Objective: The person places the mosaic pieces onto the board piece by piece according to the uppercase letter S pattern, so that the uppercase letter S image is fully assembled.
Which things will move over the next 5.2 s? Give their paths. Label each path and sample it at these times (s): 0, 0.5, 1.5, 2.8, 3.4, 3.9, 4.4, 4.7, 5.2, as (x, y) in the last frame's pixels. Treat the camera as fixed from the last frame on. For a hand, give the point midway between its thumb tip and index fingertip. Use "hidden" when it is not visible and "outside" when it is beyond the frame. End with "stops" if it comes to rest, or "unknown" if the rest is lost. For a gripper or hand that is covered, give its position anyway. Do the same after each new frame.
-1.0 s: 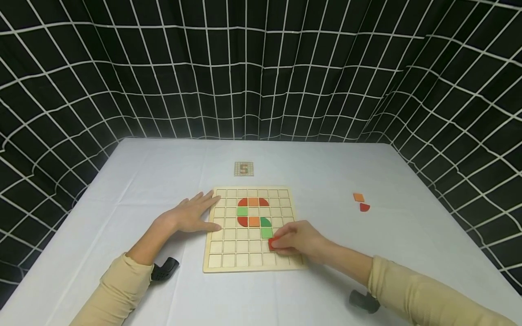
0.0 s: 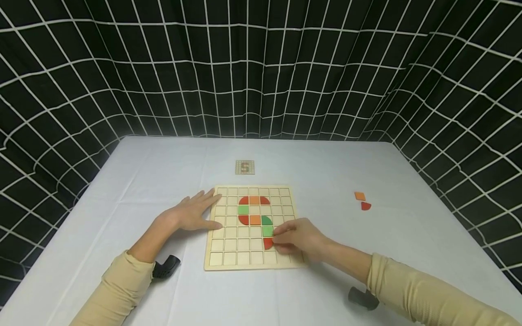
orange square tile: (360, 196) (360, 196) (360, 196) (360, 196) (361, 196) (362, 196) (363, 196) (363, 195) (350, 190)
right hand: (278, 239) (277, 238) (337, 181) (368, 179) (363, 192) (363, 193) (363, 193) (364, 193) (352, 186)

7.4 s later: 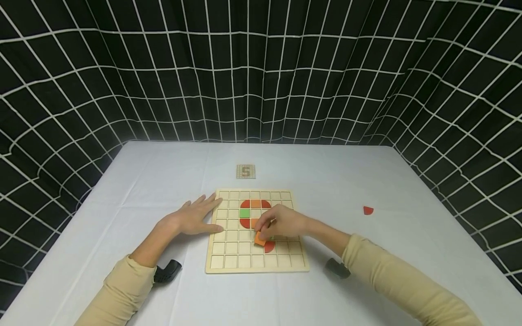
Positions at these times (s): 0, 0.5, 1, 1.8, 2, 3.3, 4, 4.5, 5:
right hand: (263, 236) (259, 243) (259, 244) (274, 212) (285, 204) (362, 185) (369, 199) (372, 212) (372, 212)

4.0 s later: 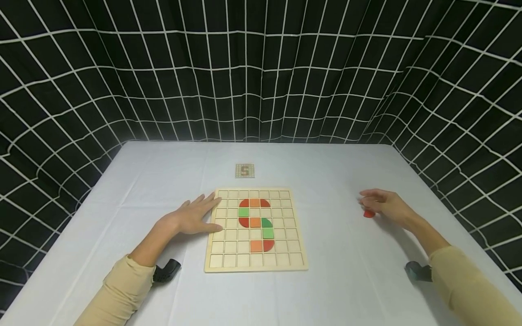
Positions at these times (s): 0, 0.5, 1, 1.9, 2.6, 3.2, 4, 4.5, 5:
red quarter-circle tile: (369, 214) (368, 214) (370, 211) (337, 200) (299, 210) (272, 218) (244, 235) (242, 243) (242, 245)
right hand: (367, 198) (371, 210) (371, 211) (340, 201) (301, 207) (275, 216) (247, 233) (244, 242) (244, 244)

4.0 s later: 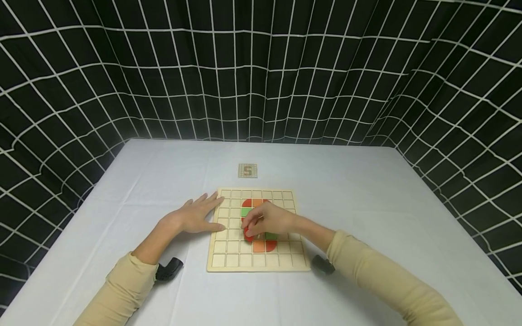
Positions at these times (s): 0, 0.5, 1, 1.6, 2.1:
right hand: (250, 233) (247, 242) stops

